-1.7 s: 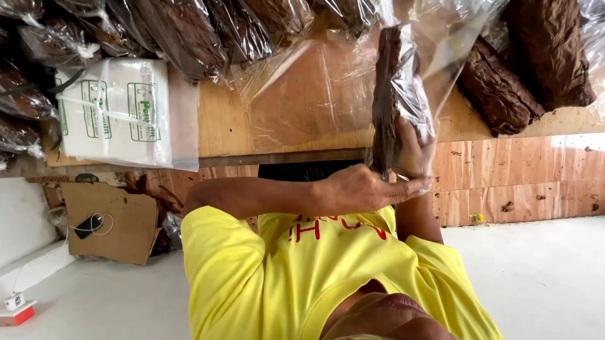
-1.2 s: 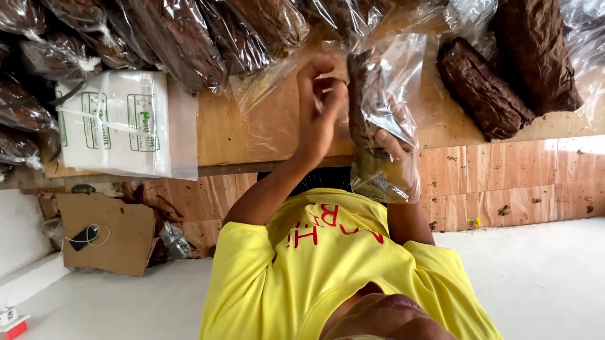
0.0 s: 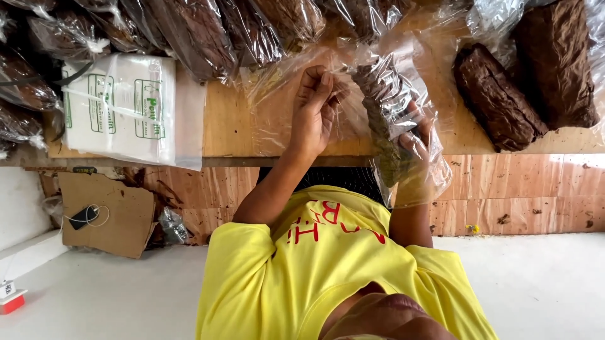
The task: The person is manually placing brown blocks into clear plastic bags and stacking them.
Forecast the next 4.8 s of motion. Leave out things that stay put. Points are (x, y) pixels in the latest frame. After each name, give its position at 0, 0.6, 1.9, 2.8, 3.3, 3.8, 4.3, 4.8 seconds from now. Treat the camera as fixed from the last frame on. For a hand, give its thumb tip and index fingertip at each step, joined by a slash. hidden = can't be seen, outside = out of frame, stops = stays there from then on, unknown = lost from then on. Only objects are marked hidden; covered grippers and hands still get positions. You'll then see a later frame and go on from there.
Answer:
brown leaf block: (388, 121) (387, 106) (346, 84) (327, 51) (276, 45) (304, 45) (335, 61) (408, 79)
clear plastic bag: (395, 121) (397, 113) (362, 94) (347, 63) (309, 60) (321, 60) (338, 67) (407, 85)
left hand: (326, 76)/(326, 72) (347, 93)/(333, 58) (347, 85)/(343, 71) (371, 86)/(371, 76) (334, 61)/(328, 38) (351, 61)/(356, 50) (381, 88)/(383, 77) (406, 146)/(394, 156)
right hand: (394, 135)/(401, 106) (398, 132)/(406, 102) (375, 146)/(391, 98) (374, 111)/(391, 83) (366, 142)/(455, 83) (377, 122)/(377, 118) (365, 131)/(395, 91) (421, 178)/(413, 94)

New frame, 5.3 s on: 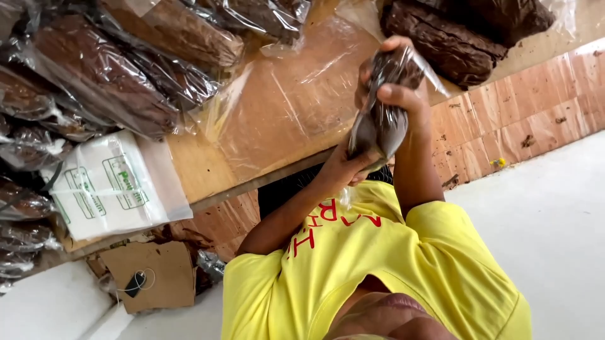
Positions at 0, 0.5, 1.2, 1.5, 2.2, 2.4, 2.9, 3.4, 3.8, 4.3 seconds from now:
brown leaf block: (388, 99) (417, 86) (433, 52) (405, 43) (287, 125) (293, 118) (276, 105) (249, 108) (305, 106) (294, 105)
clear plastic bag: (388, 106) (415, 87) (428, 60) (400, 57) (294, 135) (300, 127) (284, 113) (270, 114) (303, 106) (299, 106)
left hand: (372, 156)/(372, 127) (369, 156)/(365, 166) (365, 139)/(374, 126) (359, 163)/(360, 133) (269, 128)/(273, 59) (292, 125)/(293, 72) (238, 83)/(262, 79) (198, 84)/(205, 74) (317, 86)/(318, 91) (249, 64)/(259, 85)
right hand: (381, 91)/(383, 47) (437, 47)/(457, 9) (384, 116)/(390, 36) (375, 114)/(367, 114) (326, 164)/(306, 168) (324, 159)/(302, 156) (331, 164)/(321, 153) (368, 133)/(349, 116) (321, 153)/(320, 66) (341, 147)/(332, 96)

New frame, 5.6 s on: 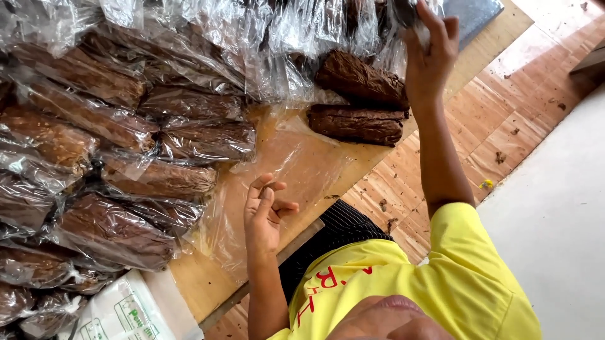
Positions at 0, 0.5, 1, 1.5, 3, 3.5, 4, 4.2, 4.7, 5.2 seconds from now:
brown leaf block: (406, 11) (393, 16) hidden hidden hidden hidden hidden hidden hidden hidden
clear plastic bag: (406, 13) (393, 19) hidden hidden hidden hidden hidden hidden hidden hidden
clear plastic bag: (279, 184) (279, 184) (279, 184) (280, 187) (264, 203) (261, 205) (257, 209) (260, 194) (267, 185) (265, 189)
left hand: (267, 192)/(268, 177) (273, 192)/(272, 178) (268, 195)/(263, 184) (282, 213)/(264, 194) (292, 200)/(273, 189) (283, 203)/(285, 202) (293, 207)/(294, 217) (255, 203)/(259, 187) (271, 202)/(263, 175) (273, 202)/(267, 173)
right hand: (407, 24)/(418, 5) (376, 49)/(387, 10) (354, 130)/(346, 122) (309, 208)/(314, 186) (307, 177)/(311, 187) (294, 207)/(304, 198) (308, 173)/(304, 188) (310, 166)/(290, 161) (345, 137)/(347, 105) (351, 149)/(359, 102)

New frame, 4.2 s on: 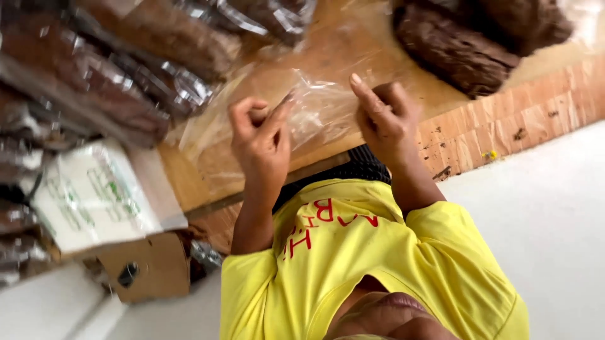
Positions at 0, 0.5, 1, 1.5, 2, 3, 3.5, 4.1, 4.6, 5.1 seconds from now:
dark brown leaf block: (452, 52) (447, 45) (429, 72) (449, 103) (378, 131) (343, 116) (343, 99) (340, 93) (357, 95) (332, 122)
clear plastic bag: (298, 109) (311, 100) (305, 105) (311, 101) (300, 108) (300, 129) (305, 114) (316, 108) (352, 90) (323, 120)
left hand: (278, 116)/(295, 97) (298, 122)/(308, 84) (300, 122)/(312, 83) (316, 115)/(332, 73) (331, 112)/(377, 99) (337, 138)/(385, 111) (357, 150)/(389, 136) (340, 166)/(393, 150) (369, 174)/(426, 175) (281, 99)/(280, 99)
right hand: (367, 96)/(350, 78) (418, 73)/(451, 28) (413, 91)/(461, 31) (440, 132)/(490, 88) (377, 150)/(377, 101) (368, 151)/(361, 142) (373, 131)/(363, 105) (358, 135)/(359, 109) (350, 131)/(352, 128) (341, 151)/(371, 76)

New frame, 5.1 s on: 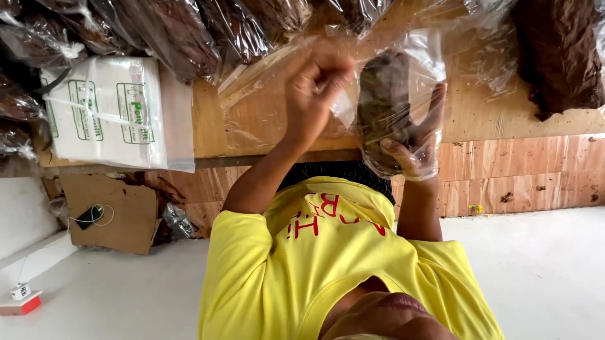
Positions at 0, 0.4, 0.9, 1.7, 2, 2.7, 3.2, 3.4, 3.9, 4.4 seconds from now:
dark brown leaf block: (385, 113) (380, 114) (369, 125) (347, 117) (345, 116) (395, 98) (346, 115) (355, 115) (348, 107) (317, 79)
clear plastic bag: (395, 102) (381, 98) (367, 103) (355, 111) (352, 114) (400, 90) (352, 116) (358, 120) (359, 115) (334, 92)
left hand: (349, 72)/(351, 71) (346, 107)/(300, 42) (294, 87)/(260, 34) (357, 136)/(340, 151) (358, 118)/(351, 94) (361, 125)/(330, 68) (358, 109)/(356, 94) (360, 126)/(364, 127) (360, 101)/(356, 91) (305, 78)/(315, 73)
right hand: (385, 144)/(442, 78) (381, 146)/(433, 86) (371, 155)/(408, 85) (358, 141)/(375, 111) (352, 147)/(362, 104) (369, 137)/(397, 97) (347, 147)/(359, 109) (359, 139)/(371, 109) (366, 143)/(375, 100) (353, 148)/(363, 87)

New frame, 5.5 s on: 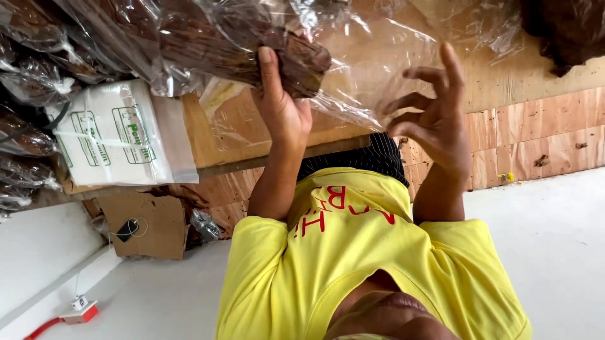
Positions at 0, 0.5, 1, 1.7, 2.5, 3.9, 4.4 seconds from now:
dark brown leaf block: (246, 47) (347, 70) (347, 59) (350, 59) (344, 92) hidden hidden
clear plastic bag: (298, 59) (347, 52) (342, 47) (345, 48) (347, 95) hidden hidden
left hand: (266, 59)/(270, 41) (361, 98)/(353, 78) (367, 69)/(369, 57) (363, 66)/(363, 59) (257, 46)/(274, 28) (340, 83)/(322, 37) (339, 93)/(325, 47)
right hand: (391, 122)/(448, 48) (368, 152)/(406, 57) (379, 133)/(392, 71) (385, 154)/(413, 63) (398, 135)/(404, 93) (379, 77)/(404, 25) (382, 91)/(393, 65)

